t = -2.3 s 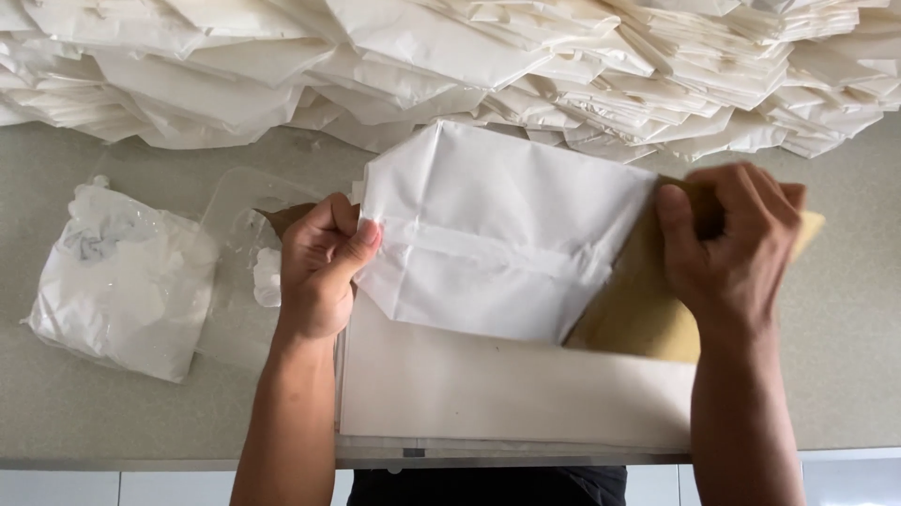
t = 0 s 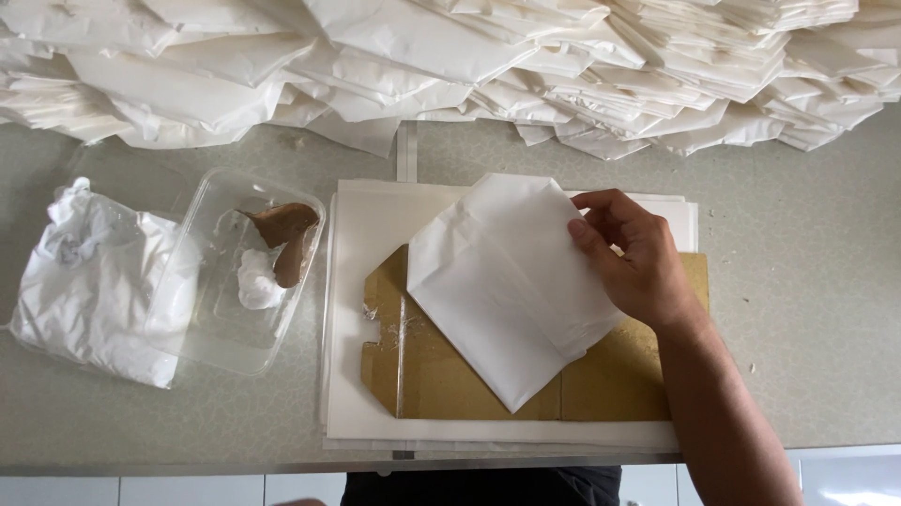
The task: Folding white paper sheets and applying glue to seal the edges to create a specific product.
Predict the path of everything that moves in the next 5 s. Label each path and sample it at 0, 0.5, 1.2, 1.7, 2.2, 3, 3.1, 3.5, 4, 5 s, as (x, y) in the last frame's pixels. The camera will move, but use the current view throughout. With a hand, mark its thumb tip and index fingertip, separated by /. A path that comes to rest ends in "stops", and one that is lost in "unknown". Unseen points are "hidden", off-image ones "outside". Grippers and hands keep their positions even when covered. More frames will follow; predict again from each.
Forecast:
white folded paper bag: (511, 288) (511, 279) (514, 312) (508, 308) (498, 306) (499, 293) (498, 288) (513, 295) (515, 308) (498, 322)
left hand: outside (461, 207)/(456, 196) (462, 216)/(445, 240) (457, 214)/(439, 240) (449, 210)/(447, 205) (434, 207)/(448, 194) (434, 205)/(449, 190) (446, 213)/(450, 196) (451, 218)/(458, 187) (479, 231)/(475, 224)
right hand: (575, 225)/(570, 208) (584, 218)/(582, 211) (551, 201)/(548, 221) (555, 203)/(546, 212) (554, 209)/(550, 225) (566, 190)/(559, 208) (571, 188)/(562, 204) (576, 181)/(571, 214) (562, 197)/(559, 223) (529, 223)/(529, 218)

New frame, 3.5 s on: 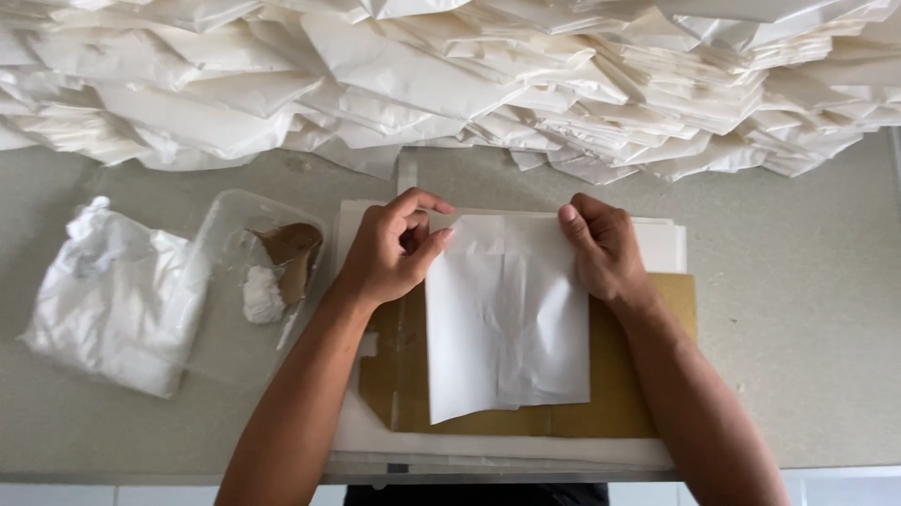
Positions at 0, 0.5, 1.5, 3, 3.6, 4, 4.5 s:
white folded paper bag: (507, 313) (508, 326) (491, 340) (471, 229) (474, 229) stops
left hand: (443, 235)/(447, 219) (448, 239)/(455, 211) (474, 252)/(470, 245) (368, 195)/(367, 196) (371, 194)/(373, 197) stops
right hand: (567, 205)/(563, 235) (554, 220)/(552, 245) (522, 244)/(522, 240) (575, 214)/(578, 197) (623, 210)/(567, 231) (630, 212)/(571, 231) (590, 232)/(565, 239)

